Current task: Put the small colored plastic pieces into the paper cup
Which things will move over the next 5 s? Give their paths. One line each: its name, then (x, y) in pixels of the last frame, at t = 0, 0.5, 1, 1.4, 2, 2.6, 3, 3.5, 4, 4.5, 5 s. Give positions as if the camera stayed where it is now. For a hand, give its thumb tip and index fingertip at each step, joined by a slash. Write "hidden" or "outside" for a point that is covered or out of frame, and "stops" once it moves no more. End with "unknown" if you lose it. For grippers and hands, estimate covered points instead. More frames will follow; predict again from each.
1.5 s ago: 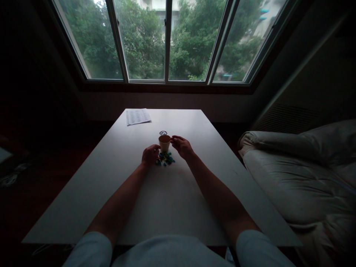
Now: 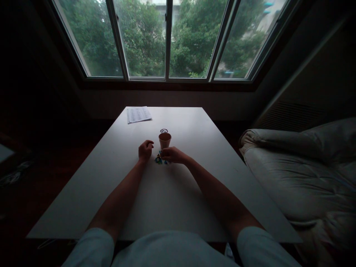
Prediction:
small colored plastic piece: hidden hidden (157, 158) (160, 153) (170, 143) (170, 142) (170, 140) hidden hidden hidden hidden
right hand: (164, 159)/(163, 158) (160, 162)/(159, 160) (158, 161)/(158, 161) (162, 155)/(161, 156) (172, 144)/(169, 145) (172, 144)/(168, 143) (172, 145)/(168, 140) (170, 145)/(168, 138) (176, 144)/(172, 143) (174, 151)/(172, 150) (172, 152)/(172, 150)

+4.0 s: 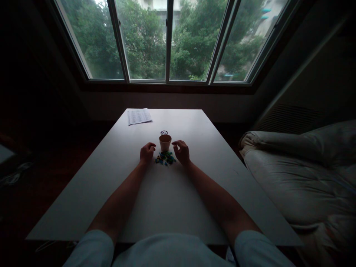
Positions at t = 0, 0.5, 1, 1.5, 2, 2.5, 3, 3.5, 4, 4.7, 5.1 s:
small colored plastic piece: hidden hidden (173, 151) (175, 148) (176, 144) (172, 142) (170, 142) hidden hidden hidden hidden
small colored plastic piece: hidden hidden hidden hidden hidden hidden hidden hidden (180, 148) (176, 145) (171, 141)
right hand: (176, 146)/(172, 144) (174, 152)/(172, 151) (172, 154)/(172, 152) (176, 148)/(176, 147) (177, 143)/(176, 142) (173, 141)/(172, 138) (172, 141)/(171, 138) (177, 142)/(174, 140) (182, 149)/(181, 148) (177, 144)/(177, 143) (173, 139)/(173, 137)

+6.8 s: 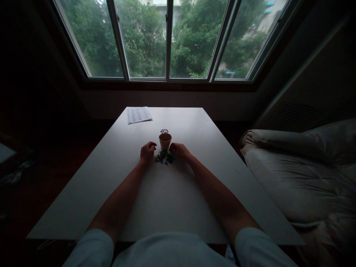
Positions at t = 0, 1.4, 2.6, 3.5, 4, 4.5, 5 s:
small green plastic piece: hidden hidden hidden (170, 152) (169, 147) (167, 141) (170, 141)
right hand: (173, 152)/(171, 151) (176, 137)/(175, 135) (171, 145)/(170, 146) (171, 152)/(171, 151) (169, 149)/(168, 148) (169, 141)/(168, 140) (171, 139)/(170, 138)

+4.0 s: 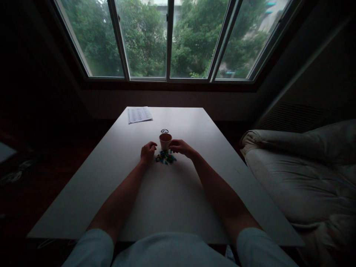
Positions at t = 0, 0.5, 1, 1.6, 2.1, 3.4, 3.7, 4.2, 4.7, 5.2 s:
small green plastic piece: (169, 147) (168, 141) (170, 141) (181, 157) (180, 156) (171, 139) hidden hidden hidden hidden
right hand: (170, 149)/(169, 147) (170, 141)/(168, 140) (171, 139)/(171, 138) (174, 144)/(173, 144) (181, 158)/(179, 156) (173, 136)/(172, 134) (171, 135)/(169, 133) (172, 144)/(171, 145) (171, 150)/(170, 149) (172, 149)/(172, 149)

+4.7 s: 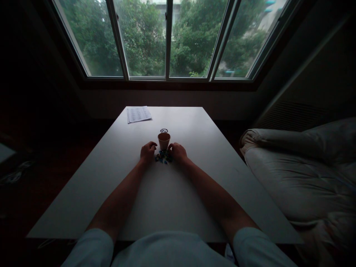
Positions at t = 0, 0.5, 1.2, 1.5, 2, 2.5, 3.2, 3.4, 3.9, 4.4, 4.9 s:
small dark plastic piece: hidden (170, 151) (173, 142) (174, 140) (171, 138) hidden hidden hidden hidden hidden hidden
right hand: (170, 150)/(169, 149) (171, 149)/(170, 148) (176, 144)/(173, 142) (177, 142)/(173, 140) (174, 143)/(169, 136) (170, 144)/(167, 136) (174, 142)/(171, 138) (176, 144)/(172, 142) (169, 152)/(169, 150) stops

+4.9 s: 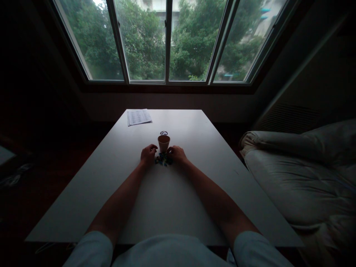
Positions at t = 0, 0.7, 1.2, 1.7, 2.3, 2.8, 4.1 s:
small colored plastic piece: hidden hidden hidden (160, 154) (160, 151) (158, 145) hidden
left hand: (155, 149)/(158, 148) (162, 152)/(162, 151) (162, 156)/(164, 152) (163, 156)/(163, 152) (162, 153)/(162, 151) (160, 147)/(159, 145) (160, 153)/(163, 152)
right hand: (168, 154)/(168, 153) (168, 153)/(168, 152) (170, 151)/(169, 150) (172, 151)/(170, 149) (172, 150)/(169, 148) (172, 149)/(169, 148) (174, 145)/(171, 143)

